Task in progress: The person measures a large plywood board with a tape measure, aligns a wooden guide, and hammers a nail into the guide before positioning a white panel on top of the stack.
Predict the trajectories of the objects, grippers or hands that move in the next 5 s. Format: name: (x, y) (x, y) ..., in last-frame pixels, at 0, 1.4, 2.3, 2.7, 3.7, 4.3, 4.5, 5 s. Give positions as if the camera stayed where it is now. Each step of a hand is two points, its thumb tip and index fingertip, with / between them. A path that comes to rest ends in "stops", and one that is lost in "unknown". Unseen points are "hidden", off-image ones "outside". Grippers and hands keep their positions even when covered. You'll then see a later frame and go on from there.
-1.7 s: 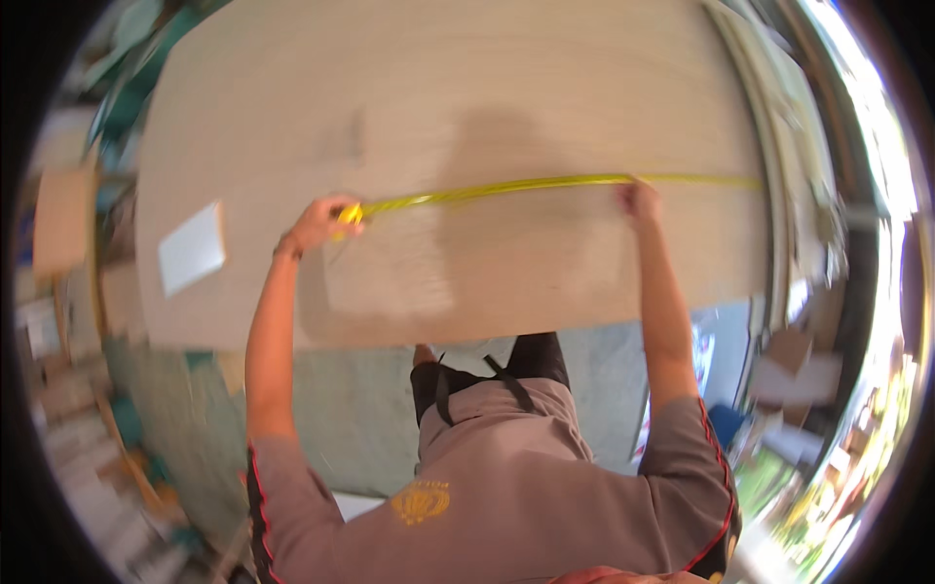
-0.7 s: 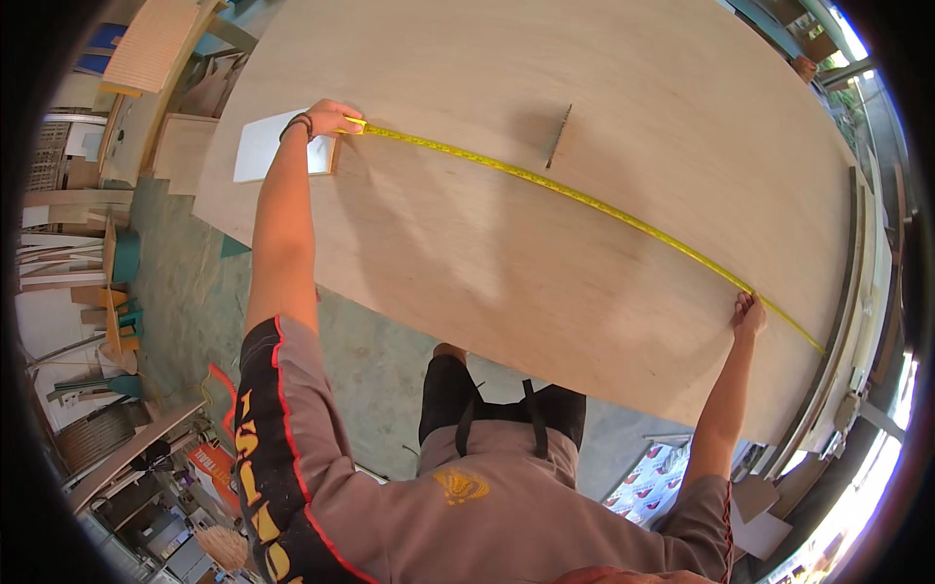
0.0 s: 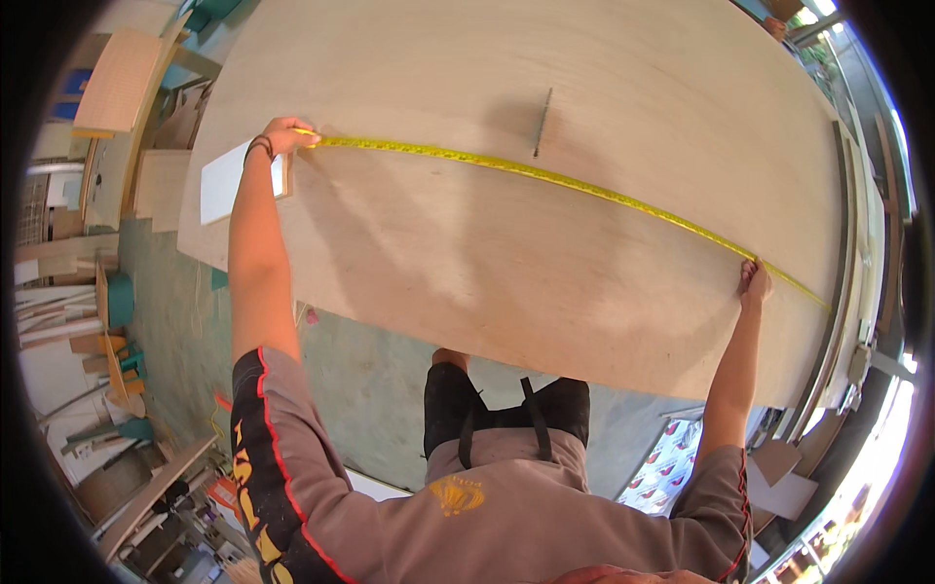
yellow tape measure: (307, 137) (607, 219) (541, 216) (394, 204) (322, 157) (350, 152) (347, 154) (320, 157)
small white panel: (234, 180) (234, 180) (234, 180) (234, 180) (234, 180) (234, 180) (222, 202) (205, 221)
long wooden guide: (852, 292) (846, 319) (846, 307) (852, 302) stops
left hand: (317, 141)/(311, 132) (668, 245)/(658, 213) (696, 282)/(700, 260) (704, 286)/(707, 259) (342, 148)/(313, 138) (319, 165)/(294, 147) (271, 193)/(258, 177) (313, 193)/(287, 176)
right hand: (758, 256)/(754, 262) (812, 356)/(816, 362) (813, 362)/(815, 371) (791, 336)/(805, 345) (651, 236)/(680, 231) (659, 238)/(684, 232) (657, 238)/(683, 233) (645, 234)/(675, 230)

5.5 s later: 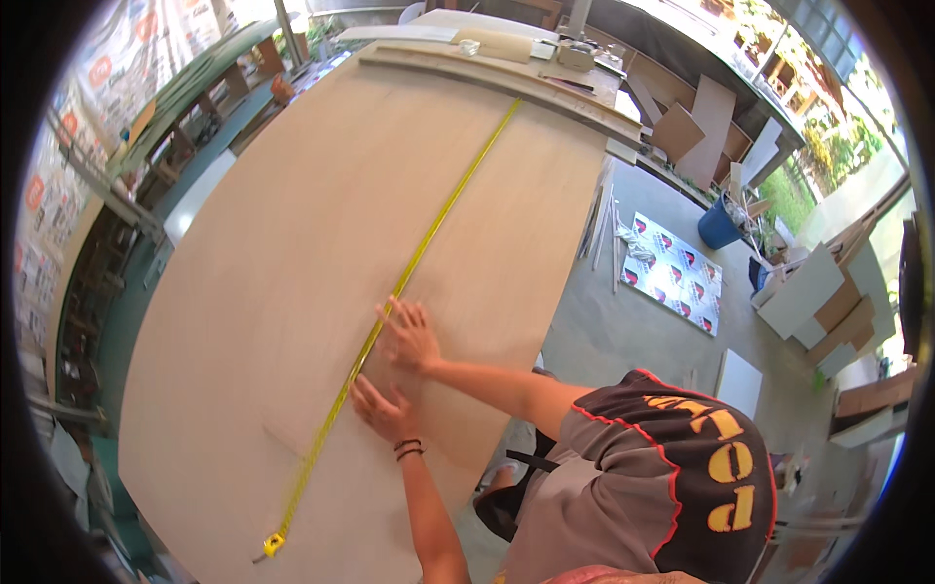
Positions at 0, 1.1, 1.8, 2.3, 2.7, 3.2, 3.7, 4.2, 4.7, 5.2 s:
yellow tape measure: (273, 545) hidden hidden hidden hidden hidden (371, 360) (368, 369) (342, 437) (305, 476)
long wooden guide: (508, 79) (534, 82) (539, 73) (541, 72) (542, 69) (546, 71) (531, 74) (529, 65) (518, 63) (518, 63)
left hand: (392, 387)/(359, 379) (417, 300)/(395, 299) (448, 265)/(425, 262) (447, 260)/(429, 253) (452, 255)/(436, 248) (460, 252)/(445, 244) (472, 245)/(461, 233) (473, 241)/(461, 230) (455, 259)/(432, 256) (329, 462)/(306, 498)
right hand: (383, 342)/(381, 306) (566, 120)/(569, 111) (571, 108)/(574, 100) (572, 107)/(575, 99) (573, 103)/(577, 95) (575, 103)/(578, 96) (577, 110)/(581, 104) (573, 105)/(578, 100) (542, 133)/(547, 117) (424, 281)/(414, 258)

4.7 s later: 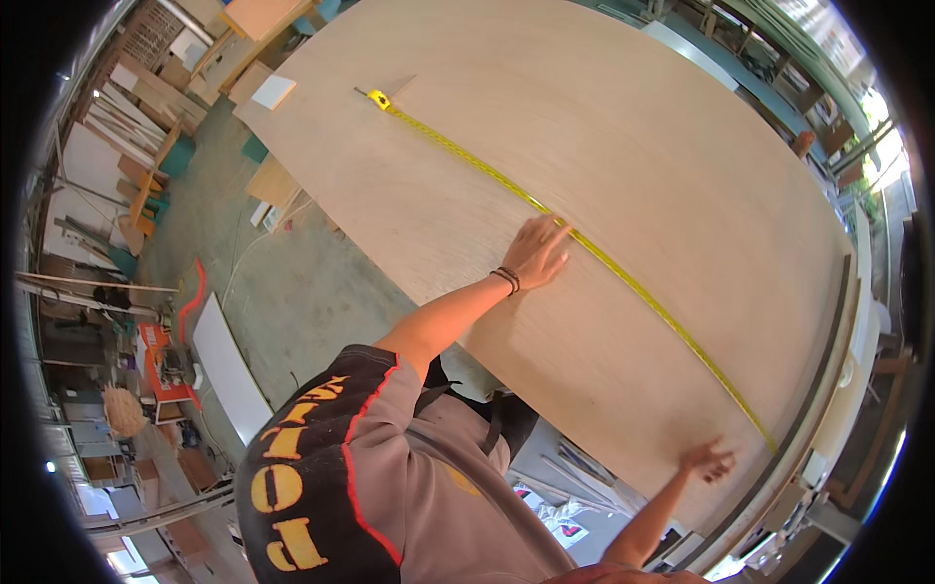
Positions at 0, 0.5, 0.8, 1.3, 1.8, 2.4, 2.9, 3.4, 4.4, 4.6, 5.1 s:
yellow tape measure: (380, 99) (389, 97) (389, 95) (388, 91) (390, 90) (405, 104) (387, 91) (385, 96) (379, 95) (397, 94) (397, 93)
left hand: (565, 253)/(568, 222) (401, 118)/(374, 98) (401, 106)/(388, 88) (400, 101)/(387, 85) (402, 101)/(388, 86) (401, 99)/(387, 86) (401, 100)/(387, 86) (396, 104)/(384, 92) (389, 108)/(383, 101) (411, 106)/(397, 91) (410, 104)/(397, 89)
right hand: (722, 437)/(739, 450) (551, 219)/(577, 212) (541, 210)/(562, 207) (546, 215)/(562, 212) (548, 217)/(564, 213) unknown

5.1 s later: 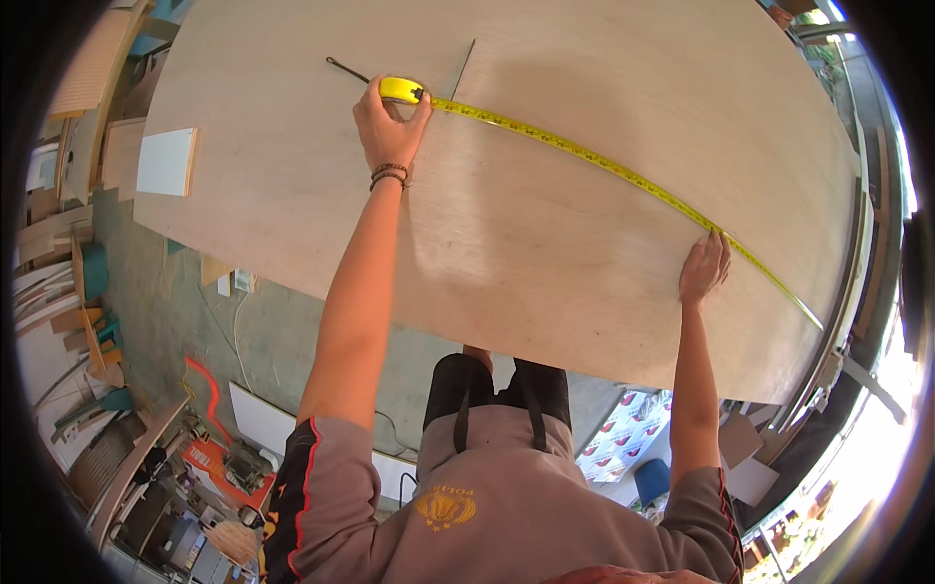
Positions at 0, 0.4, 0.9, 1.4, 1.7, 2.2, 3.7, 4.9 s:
long wooden guide: (849, 307) (849, 307) (849, 307) (849, 307) (849, 307) (828, 330) (817, 327) (817, 323)
left hand: (429, 100)/(381, 78) (423, 94)/(373, 72) (469, 198)/(416, 168) (723, 390)/(736, 366) (785, 336)/(798, 314) (787, 318)/(797, 295) stops
right hand: (703, 242)/(717, 231) (692, 238)/(718, 230) (689, 236)/(731, 235) (700, 446)/(710, 443) (729, 455)/(733, 454) (799, 379)/(803, 386) (797, 365)/(800, 372) (796, 364)/(797, 371)

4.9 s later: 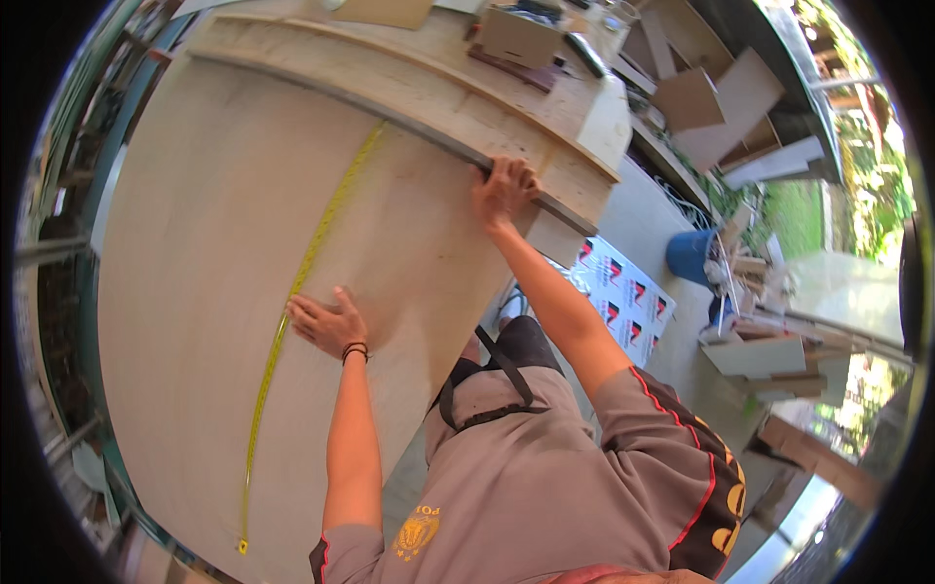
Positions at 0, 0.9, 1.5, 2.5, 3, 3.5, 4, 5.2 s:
long wooden guide: (413, 96) (405, 79) stops
hammer with red and black handle: hidden (553, 63) (539, 60) (552, 118) (557, 140) (535, 121) (302, 14) (291, 4)
left hand: (336, 288)/(292, 297) (461, 186)/(417, 187) (476, 150)/(443, 146) (470, 156)/(444, 150) (471, 156)/(443, 149) (448, 118)/(424, 107) (453, 105)/(428, 95) (454, 101)/(427, 91)
right hand: (477, 170)/(495, 163) (548, 70)/(556, 64) (535, 57)/(536, 67) (589, 134)/(595, 137) (588, 154)/(596, 151) (566, 132)/(577, 136) (324, 29)/(323, 21) (301, 31)/(303, 28)

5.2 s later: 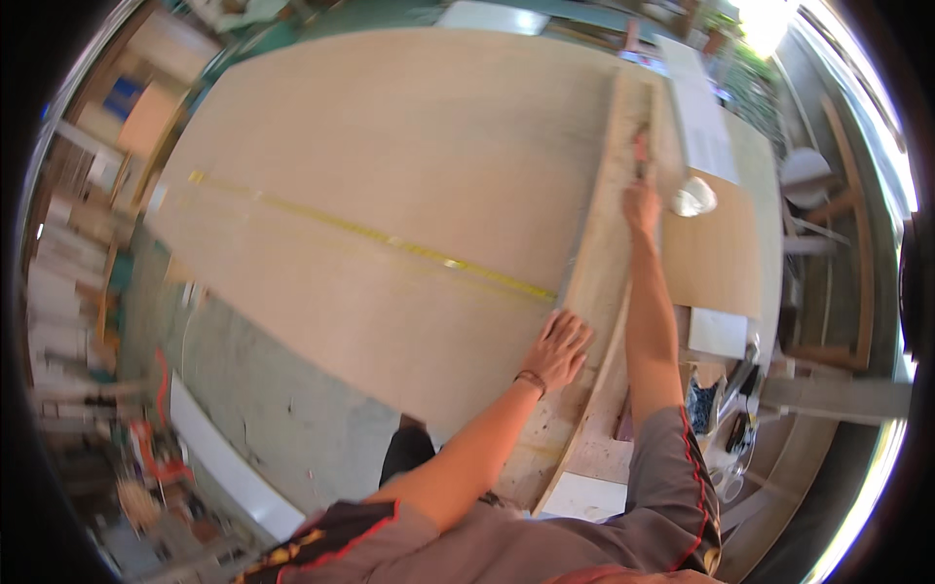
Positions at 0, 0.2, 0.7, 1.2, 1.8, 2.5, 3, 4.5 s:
yellow tape measure: (197, 177) (197, 177) (197, 177) (197, 177) (197, 177) (199, 196) (191, 222) (236, 429)
hammer with red and black handle: (641, 158) (611, 216) (609, 311) hidden hidden hidden hidden hidden
left hand: (575, 355)/(578, 328) (576, 354)/(576, 327) (522, 358)/(508, 324) (340, 442)/(327, 423) (243, 423)/(252, 422) (188, 213)/(181, 203) (178, 226)/(175, 218) (218, 437)/(224, 425)
right hand: (616, 182)/(622, 180) (602, 259)/(618, 234) (601, 349)/(616, 322) (483, 362)/(500, 345) (265, 304)/(266, 287) (275, 315)/(277, 297) (219, 281)/(229, 281) (238, 448)/(240, 441)

